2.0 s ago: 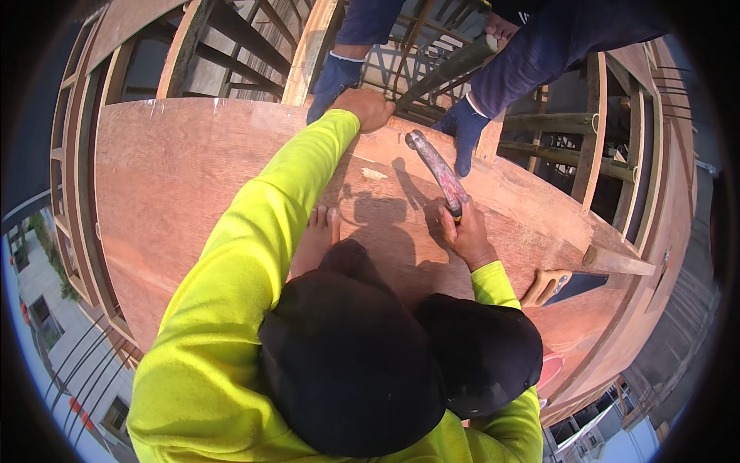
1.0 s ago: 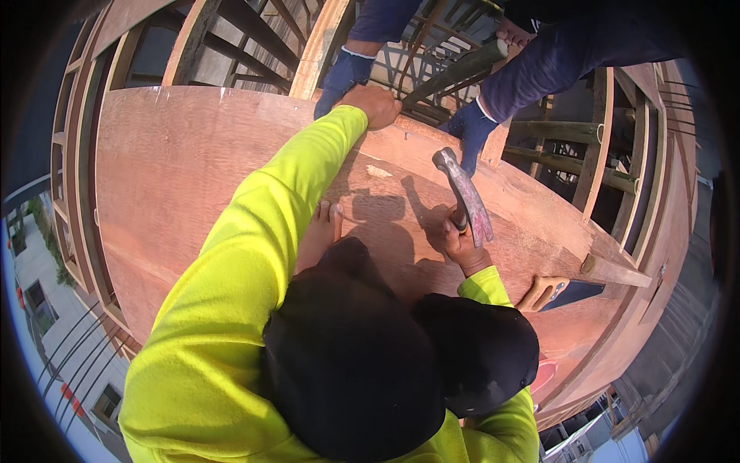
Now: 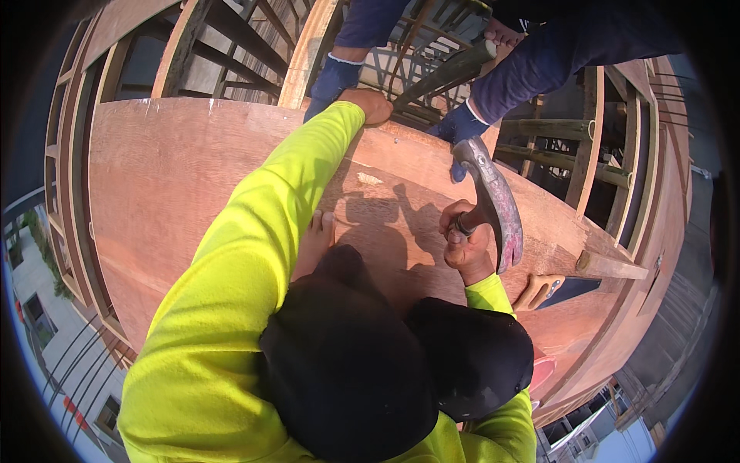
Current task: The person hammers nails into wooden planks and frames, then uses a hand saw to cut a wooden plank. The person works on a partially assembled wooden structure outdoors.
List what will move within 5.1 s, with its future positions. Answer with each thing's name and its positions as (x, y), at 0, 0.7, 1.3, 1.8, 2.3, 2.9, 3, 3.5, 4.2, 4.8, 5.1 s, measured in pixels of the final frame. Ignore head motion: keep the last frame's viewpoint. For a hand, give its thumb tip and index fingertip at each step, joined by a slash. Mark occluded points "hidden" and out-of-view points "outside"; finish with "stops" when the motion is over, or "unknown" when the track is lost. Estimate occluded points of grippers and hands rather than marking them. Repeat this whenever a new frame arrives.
claw hammer with red shaft and black-yellow grip: (479, 214) (464, 190) (422, 190) (446, 207) (423, 211) (527, 233) (530, 215) (525, 181) (536, 182) (507, 133) (481, 165)
left hand: (388, 102)/(374, 108) (376, 109)/(366, 113) (361, 111)/(356, 114) (368, 124)/(364, 127) (371, 118)/(360, 121) (411, 156)/(406, 129) (407, 156)/(402, 130) (404, 160)/(400, 133) (408, 167)/(403, 131) (406, 157)/(391, 131) (410, 156)/(387, 133)
right hand: (440, 224)/(444, 210) (438, 213)/(443, 208) (419, 200)/(428, 196) (417, 213)/(427, 206) (422, 236)/(431, 231) (508, 253)/(513, 249) (517, 235)/(521, 226) (514, 197)/(521, 188) (519, 195)/(525, 192) (517, 155)/(512, 142) (483, 173)/(467, 160)

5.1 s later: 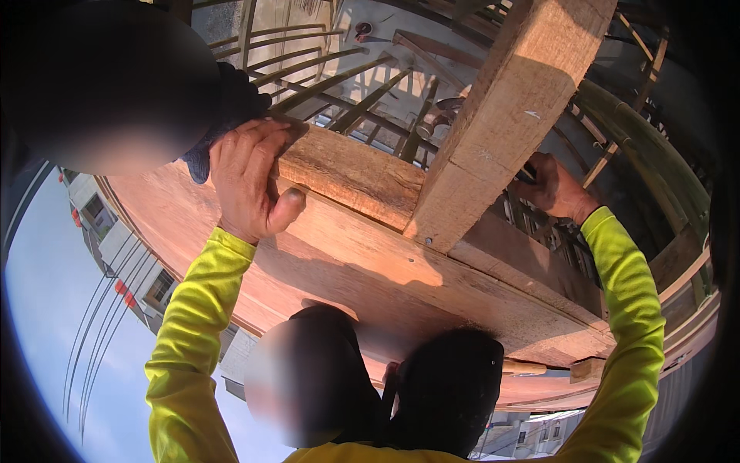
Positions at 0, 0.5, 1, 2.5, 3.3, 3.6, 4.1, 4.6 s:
claw hammer with red shaft and black-yellow grip: (520, 171) (422, 156) (442, 124) (531, 365) (468, 353) stops
left hand: (308, 186)/(288, 130) (305, 195)/(283, 139) (304, 195)/(289, 142) (324, 175)/(308, 109) (315, 89)/(308, 39) (306, 91)/(286, 38) (343, 281)/(367, 284) (357, 312)/(389, 329)
right hand: (519, 184)/(505, 148) (519, 198)/(495, 166) (518, 201)/(493, 165) (516, 362)/(511, 360) (456, 428)/(463, 419) (463, 388)/(466, 383) (470, 365)/(478, 361) (464, 366)/(468, 361)

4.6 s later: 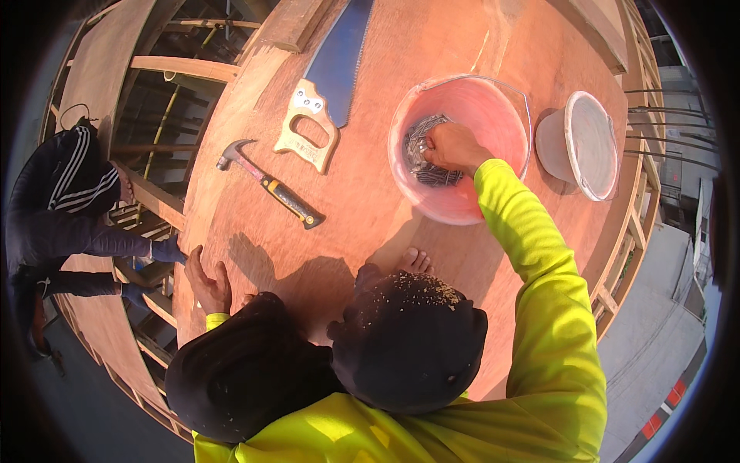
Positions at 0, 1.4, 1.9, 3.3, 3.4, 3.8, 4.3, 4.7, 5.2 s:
claw hammer with red shaft and black-yellow grip: (268, 183) (281, 171) (207, 165) (197, 184) (204, 186) (205, 215) (196, 194) (188, 176) (208, 147)
steel nail: hidden (165, 221) (174, 216) (177, 213) (180, 211) (178, 222) stops
left hand: (220, 264)/(201, 245) (184, 220)/(184, 217) (187, 214)/(188, 208) (191, 215)/(192, 207) (194, 214)/(194, 207) (180, 220)/(179, 214) (187, 235)/(197, 243) stops
right hand: (432, 153)/(431, 148) (302, 204)/(292, 174) (222, 195)/(223, 175) (197, 216)/(201, 188) (201, 219)/(203, 190) (203, 223)/(204, 195) (196, 213)/(196, 188) (187, 201)/(192, 179) (209, 223)/(213, 205)

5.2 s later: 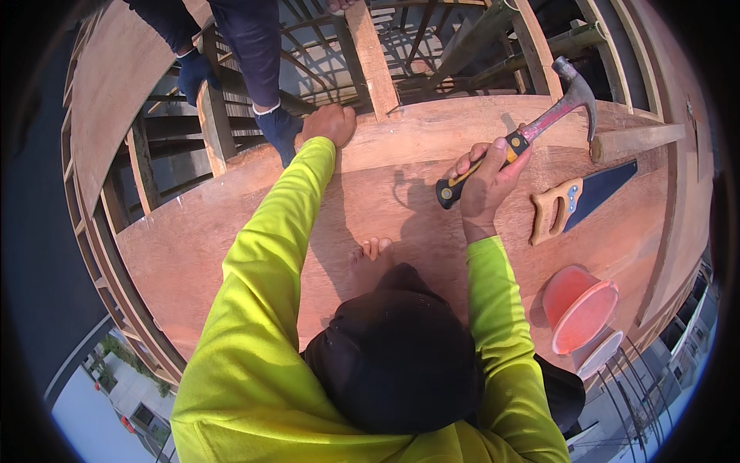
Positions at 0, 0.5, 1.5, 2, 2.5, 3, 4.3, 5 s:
claw hammer with red shaft and black-yellow grip: (524, 137) (432, 160) (558, 116) (436, 158) (427, 153) (491, 110) (503, 188) (477, 274)
left hand: (346, 110)/(335, 122) (341, 111)/(330, 123) (343, 114)/(333, 126) (346, 112)/(336, 122) (339, 107)/(330, 119) (339, 112)/(330, 124) (353, 124)/(348, 108) (451, 275)/(461, 267)
right hand: (439, 170)/(443, 151) (435, 164)/(435, 169) (514, 122)/(492, 130) (451, 157)/(443, 169) (427, 156)/(427, 173) (466, 132)/(458, 143) (503, 214)/(509, 213) (578, 310)/(579, 303)

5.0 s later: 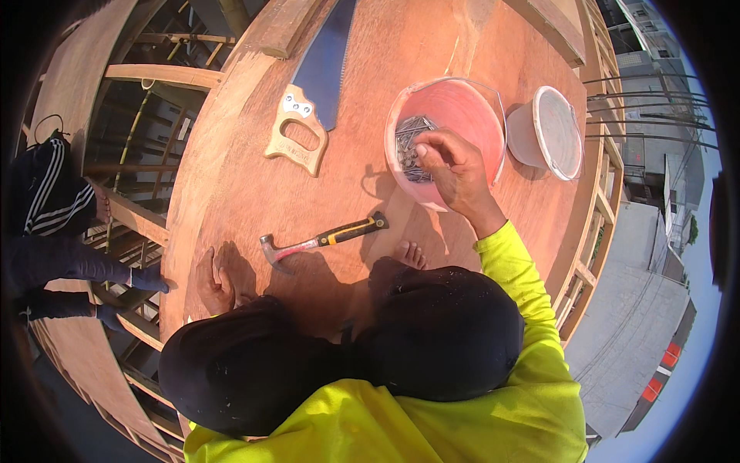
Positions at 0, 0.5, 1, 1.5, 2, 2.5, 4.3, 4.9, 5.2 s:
claw hammer with red shaft and black-yellow grip: (320, 241) (320, 241) (320, 241) (320, 241) (329, 230) (338, 219) (146, 302) (150, 303) (154, 305)
steel nail: hidden hidden hidden (302, 222) (243, 289) (185, 316) (168, 315) stops
left hand: (314, 261)/(314, 247) (392, 254)/(394, 257) (273, 300)/(269, 285) (220, 317)/(208, 303) (250, 302)/(247, 295) (194, 320)/(196, 321) (171, 323)/(174, 323) stops
right hand: (416, 153)/(412, 146) (401, 147)/(392, 149) (407, 147)/(398, 146) (320, 216)/(318, 213) (246, 291)/(241, 285) (347, 221)/(332, 205) (150, 315)/(150, 294) stops

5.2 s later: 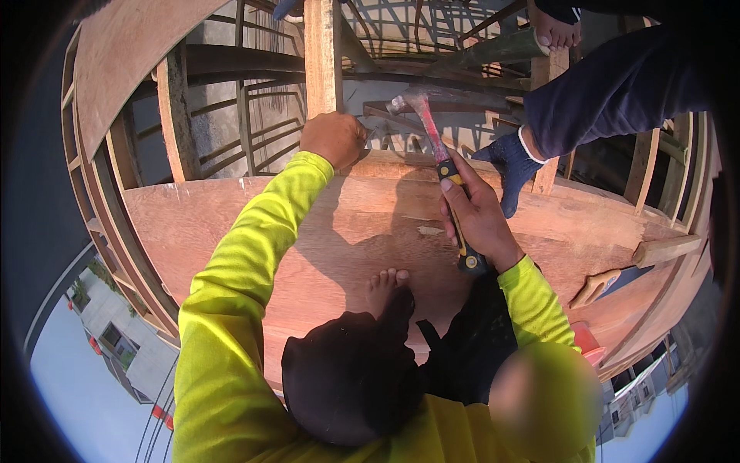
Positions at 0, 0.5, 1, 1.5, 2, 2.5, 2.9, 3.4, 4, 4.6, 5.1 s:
claw hammer with red shaft and black-yellow grip: (444, 162) (451, 156) (464, 161) (431, 189) (439, 140) (468, 170) (432, 197) (485, 152) (476, 150) (431, 185) (462, 176)
steel nail: (369, 134) (371, 129) (349, 136) hidden hidden hidden hidden hidden hidden hidden hidden
left hand: (358, 142)/(359, 141) (361, 139)/(362, 138) (315, 139)/(316, 131) (319, 148)/(322, 143) (315, 151)/(313, 135) (316, 153)/(312, 134) (315, 152)/(308, 132) (315, 152)/(307, 131) (315, 155)/(307, 134) (314, 151)/(304, 130) (315, 153)/(296, 126)
right hand: (445, 179)/(449, 147) (445, 180)/(451, 148) (458, 183)/(469, 152) (444, 189)/(453, 157) (432, 168)/(441, 134) (445, 190)/(456, 161) (436, 202)/(443, 173) (457, 177)/(467, 152) (459, 174)/(470, 152) (431, 209)/(437, 179) (442, 188)/(460, 164)

